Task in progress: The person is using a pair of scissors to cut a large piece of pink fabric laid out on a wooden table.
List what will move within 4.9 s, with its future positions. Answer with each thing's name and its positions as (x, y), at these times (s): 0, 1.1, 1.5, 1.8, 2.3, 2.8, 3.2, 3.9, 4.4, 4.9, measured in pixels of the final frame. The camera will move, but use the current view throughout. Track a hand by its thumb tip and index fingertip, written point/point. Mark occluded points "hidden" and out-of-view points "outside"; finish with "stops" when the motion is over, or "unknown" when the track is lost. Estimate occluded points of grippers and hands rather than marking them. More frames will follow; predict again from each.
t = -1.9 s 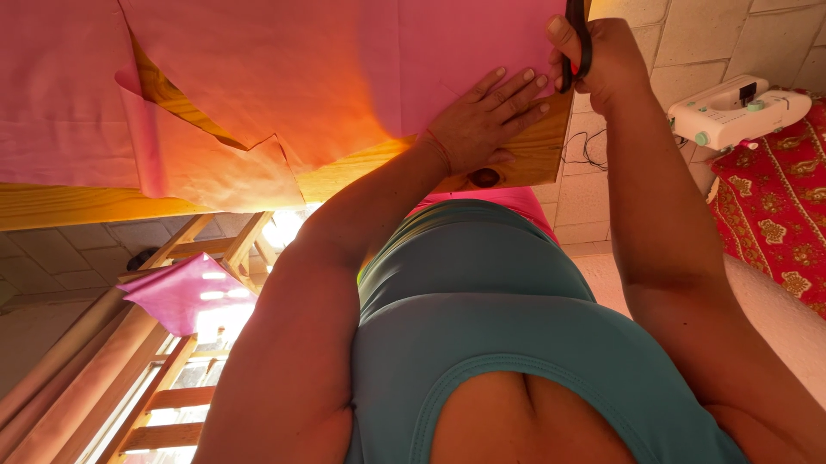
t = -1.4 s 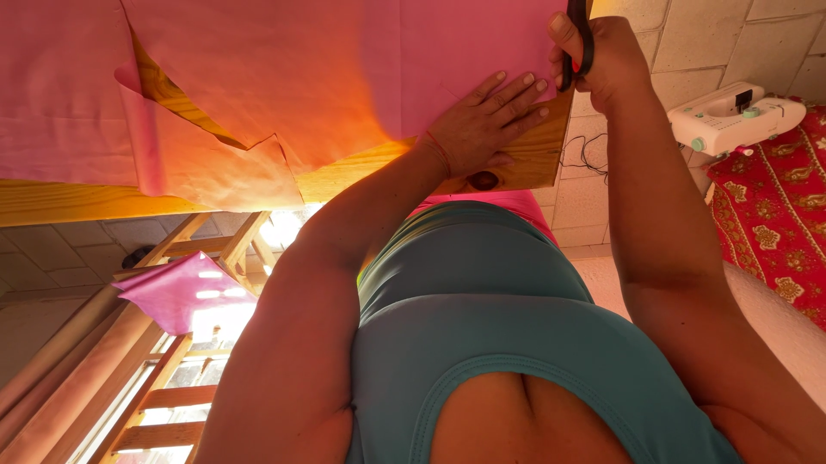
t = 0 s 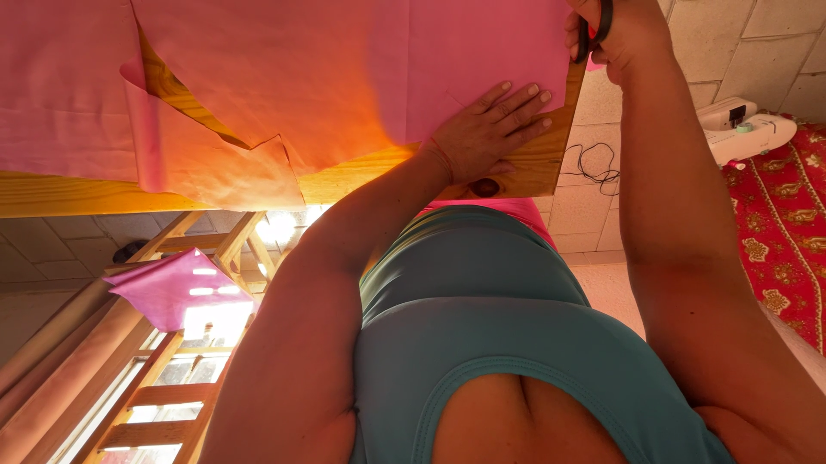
black-handled scissors with red accents: (590, 18) (597, 11) (597, 11) outside outside outside outside outside outside outside
left hand: (509, 170)/(550, 118) (509, 170)/(550, 118) (509, 174)/(553, 115) (564, 101)/(564, 5) outside outside outside outside outside outside
right hand: outside/(572, 30) (594, 1)/(579, 7) (598, 1)/(582, 6) outside/(631, 4) outside outside outside outside outside outside

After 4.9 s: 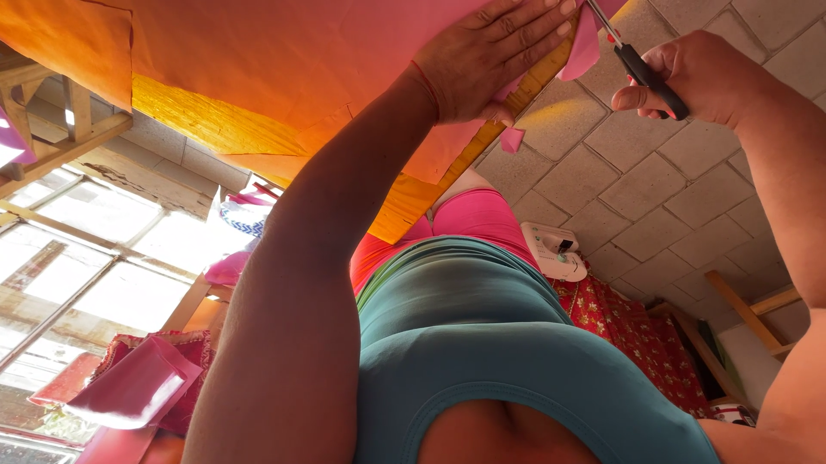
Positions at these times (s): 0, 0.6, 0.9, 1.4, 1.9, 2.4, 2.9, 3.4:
black-handled scissors with red accents: (630, 58) (628, 49) (630, 45) (628, 36) (621, 22) (612, 9) outside outside
right hand: (608, 104)/(639, 107) (606, 93)/(637, 102) (609, 89)/(647, 103) (603, 79)/(642, 91) (594, 68)/(636, 81) (588, 56)/(623, 66) (583, 37)/(604, 43) (567, 19)/(614, 43)

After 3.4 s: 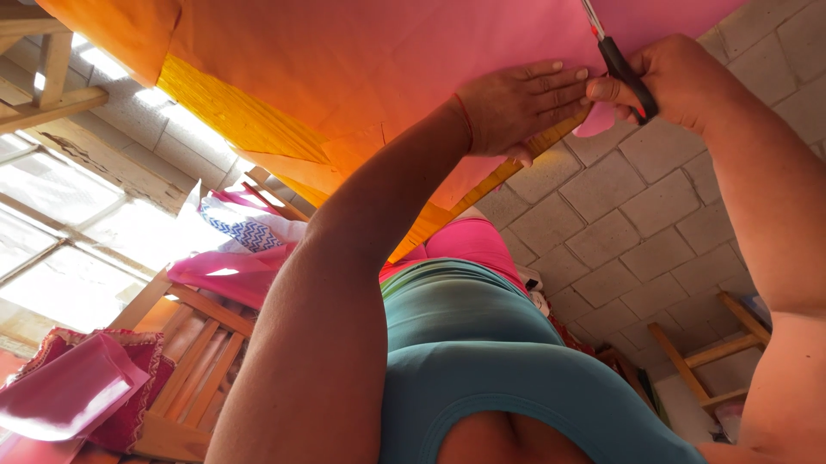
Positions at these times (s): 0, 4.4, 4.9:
black-handled scissors with red accents: (612, 55) outside outside
right hand: (583, 88)/(619, 114) outside outside

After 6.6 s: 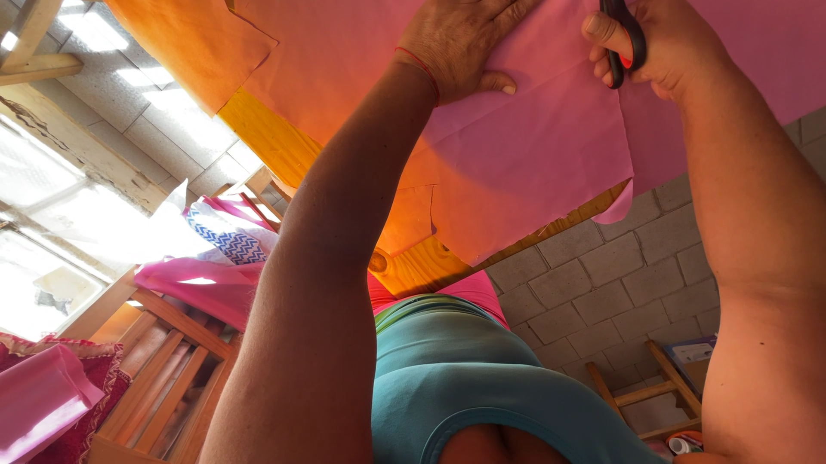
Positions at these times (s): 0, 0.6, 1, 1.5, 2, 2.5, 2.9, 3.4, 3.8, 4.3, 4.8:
black-handled scissors with red accents: (617, 18) (619, 8) (622, 3) outside outside outside outside outside outside (580, 122) (508, 204)
right hand: (581, 20)/(596, 49) (579, 1)/(596, 20) outside/(593, 13) outside/(591, 15) outside/(593, 6) outside outside outside outside (534, 149)/(546, 160) (469, 226)/(484, 228)

